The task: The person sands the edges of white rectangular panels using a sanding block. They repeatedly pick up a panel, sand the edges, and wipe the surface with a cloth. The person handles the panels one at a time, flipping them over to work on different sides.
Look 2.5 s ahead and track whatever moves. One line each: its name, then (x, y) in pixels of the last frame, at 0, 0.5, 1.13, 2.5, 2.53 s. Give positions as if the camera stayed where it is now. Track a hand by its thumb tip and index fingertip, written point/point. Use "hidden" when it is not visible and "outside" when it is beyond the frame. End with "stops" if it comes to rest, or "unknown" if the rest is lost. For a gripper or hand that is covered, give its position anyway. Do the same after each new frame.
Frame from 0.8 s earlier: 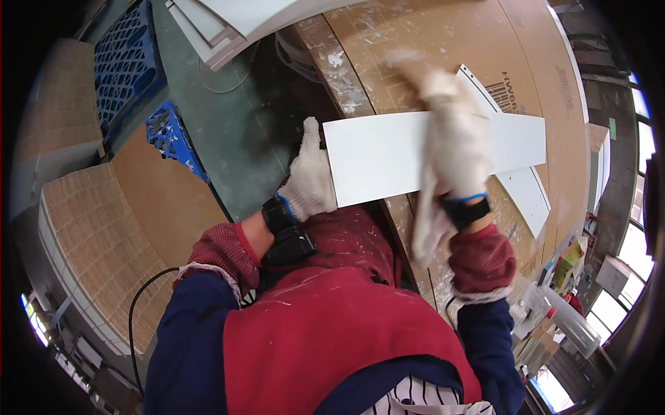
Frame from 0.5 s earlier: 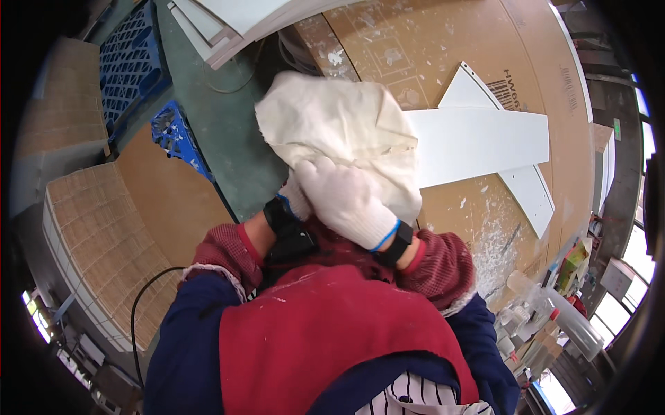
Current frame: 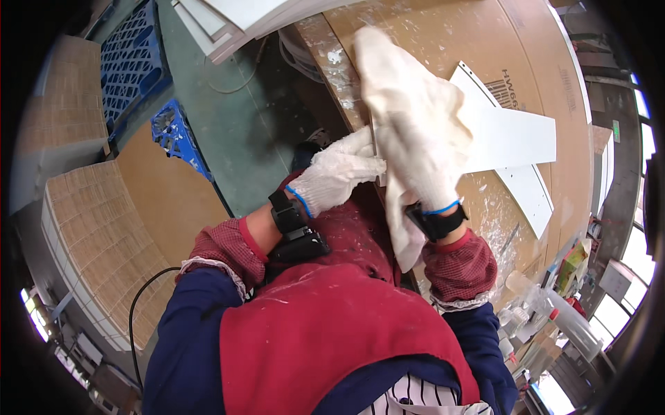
cream wiping cloth: (410, 109) (516, 209) (555, 173) stops
small metal scraper blade: (509, 239) (505, 232) (503, 228) (393, 141) (393, 142)
left hand: (384, 163)/(395, 132) (378, 164)/(386, 136) (379, 173)/(384, 138) (340, 114)/(393, 140) (340, 114)/(392, 139)
right hand: (392, 127)/(397, 111) (544, 196)/(546, 190) (498, 237)/(499, 239) (417, 166)/(399, 140) (417, 166)/(398, 142)

